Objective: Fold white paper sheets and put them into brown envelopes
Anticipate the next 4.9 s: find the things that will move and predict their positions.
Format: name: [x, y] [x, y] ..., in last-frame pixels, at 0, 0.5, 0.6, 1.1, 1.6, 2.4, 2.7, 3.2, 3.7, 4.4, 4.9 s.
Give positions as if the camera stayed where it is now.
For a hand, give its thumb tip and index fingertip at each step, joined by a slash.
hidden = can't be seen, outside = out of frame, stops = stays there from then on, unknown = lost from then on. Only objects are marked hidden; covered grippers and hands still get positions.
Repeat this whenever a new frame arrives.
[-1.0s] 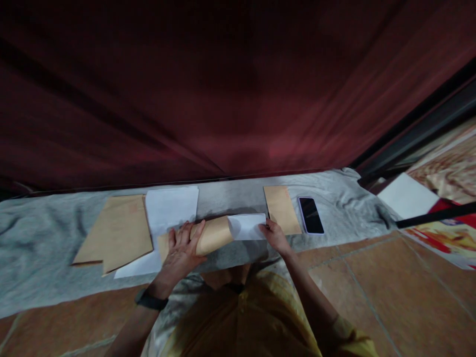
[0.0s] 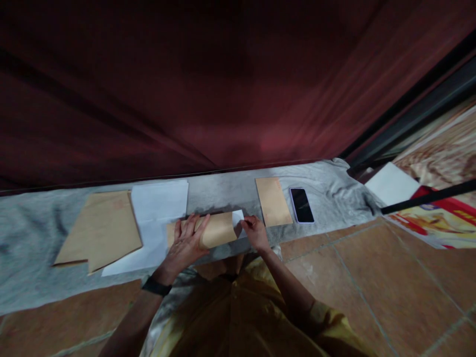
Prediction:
brown envelope: [202, 232] [203, 231] [204, 231] [207, 232] [208, 231] [219, 208] [217, 211] [222, 210] stops
left hand: [206, 246]/[207, 217] [207, 247]/[209, 216] [208, 246]/[210, 216] [210, 245]/[212, 216] [212, 244]/[214, 216] [210, 236]/[205, 229] [231, 236]/[227, 232] [227, 239]/[224, 234] [221, 239]/[220, 233] [240, 214]/[235, 201] [229, 220]/[232, 209]
right hand: [242, 222]/[240, 225] [242, 222]/[240, 225] [241, 223]/[239, 223] [237, 226]/[237, 221] [238, 226]/[238, 224] [238, 222]/[239, 222] [235, 226]/[236, 221] [236, 232]/[238, 228] [240, 230]/[234, 219] [228, 241]/[224, 232] [225, 242]/[224, 228]

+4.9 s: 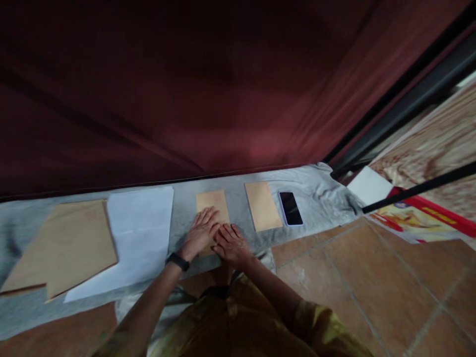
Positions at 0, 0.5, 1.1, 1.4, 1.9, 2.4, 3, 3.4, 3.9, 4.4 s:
brown envelope: [213, 218] [214, 216] [215, 218] [214, 219] [215, 219] [215, 218] [212, 213] [217, 203] [214, 219] [216, 215]
left hand: [219, 227]/[221, 215] [214, 257]/[216, 245] [209, 251]/[214, 243] [215, 264]/[222, 248] [209, 268]/[213, 249] [213, 261]/[222, 245] [214, 250]/[221, 239] [203, 232]/[204, 238] [213, 241]/[211, 247] [219, 255]/[218, 240]
right hand: [214, 250]/[213, 236] [215, 248]/[214, 233] [226, 244]/[225, 243] [225, 245]/[220, 242] [225, 263]/[223, 245] [230, 255]/[226, 243] [226, 236]/[223, 234] [227, 231]/[227, 221] [225, 238]/[227, 238] [228, 239]/[228, 238]

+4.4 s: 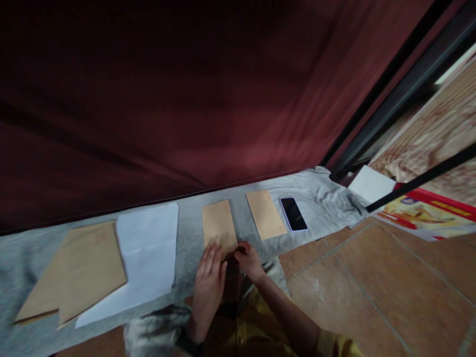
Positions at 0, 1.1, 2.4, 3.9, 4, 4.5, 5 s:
left hand: [224, 267]/[223, 252] [216, 285]/[218, 260] [220, 282]/[219, 260] [212, 256]/[208, 251] [212, 257]/[207, 250] [216, 262]/[210, 257] [218, 260]/[211, 258]
right hand: [233, 250]/[233, 250] [224, 258]/[225, 242] [226, 277]/[222, 258] [234, 257]/[235, 240] [234, 256]/[235, 241] [236, 251]/[237, 239] [236, 251]/[234, 245]

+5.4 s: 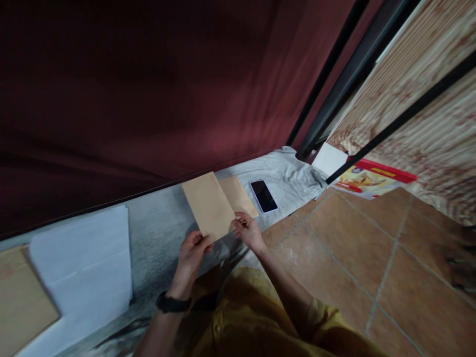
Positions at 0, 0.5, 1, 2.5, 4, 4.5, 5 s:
brown envelope: [209, 206] [234, 198] [234, 199] [234, 203] stops
white paper sheet: [83, 276] [83, 276] [83, 276] [99, 278] [178, 243] stops
left hand: [215, 236]/[209, 235] [237, 222]/[232, 222] [235, 222]/[231, 220] [123, 306]/[130, 296] [184, 261]/[182, 242] [170, 270]/[157, 254] [198, 257]/[192, 240]
right hand: [234, 222]/[233, 216] [256, 216]/[255, 211] [251, 226]/[247, 216] [190, 254]/[181, 250] [186, 249]/[181, 235] [197, 246]/[199, 227] [198, 246]/[199, 227]

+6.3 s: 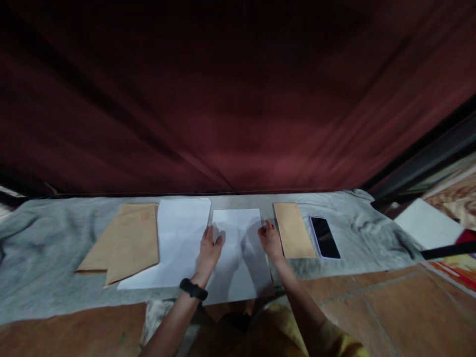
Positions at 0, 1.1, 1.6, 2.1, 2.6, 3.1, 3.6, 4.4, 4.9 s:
white paper sheet: [237, 249] [238, 239] [240, 252] [239, 249] [239, 240] [239, 235] [238, 231] stops
left hand: [220, 235]/[220, 227] [204, 260]/[220, 252] [196, 284]/[226, 266] [210, 278]/[217, 274] [216, 256]/[216, 258] [217, 239]/[214, 249] [217, 232]/[214, 235] stops
right hand: [262, 230]/[262, 222] [271, 252]/[261, 245] [269, 297]/[257, 276] [268, 271]/[264, 268] [266, 251]/[265, 255] [264, 236]/[263, 241] [263, 232]/[265, 233] stops

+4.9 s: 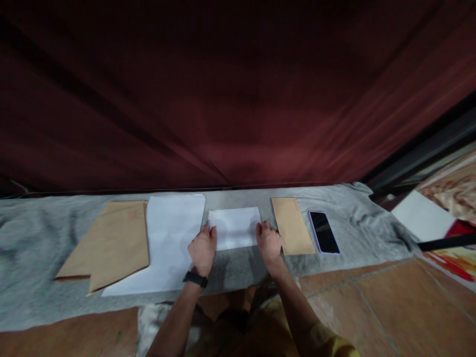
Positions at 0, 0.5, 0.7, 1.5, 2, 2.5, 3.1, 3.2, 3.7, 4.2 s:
left hand: [214, 230]/[209, 231] [213, 229]/[209, 231] [214, 229]/[209, 231] [215, 228]/[210, 231] [234, 237]/[232, 224] [235, 246]/[236, 229] [231, 245]/[224, 229] [228, 245]/[219, 230] [239, 227]/[232, 214] [226, 244]/[221, 228]
right hand: [261, 226]/[264, 229] [258, 227]/[253, 218] [253, 228]/[252, 220] [250, 232]/[254, 219] [250, 232]/[254, 220] [227, 232]/[225, 220] [245, 230]/[249, 216] stops

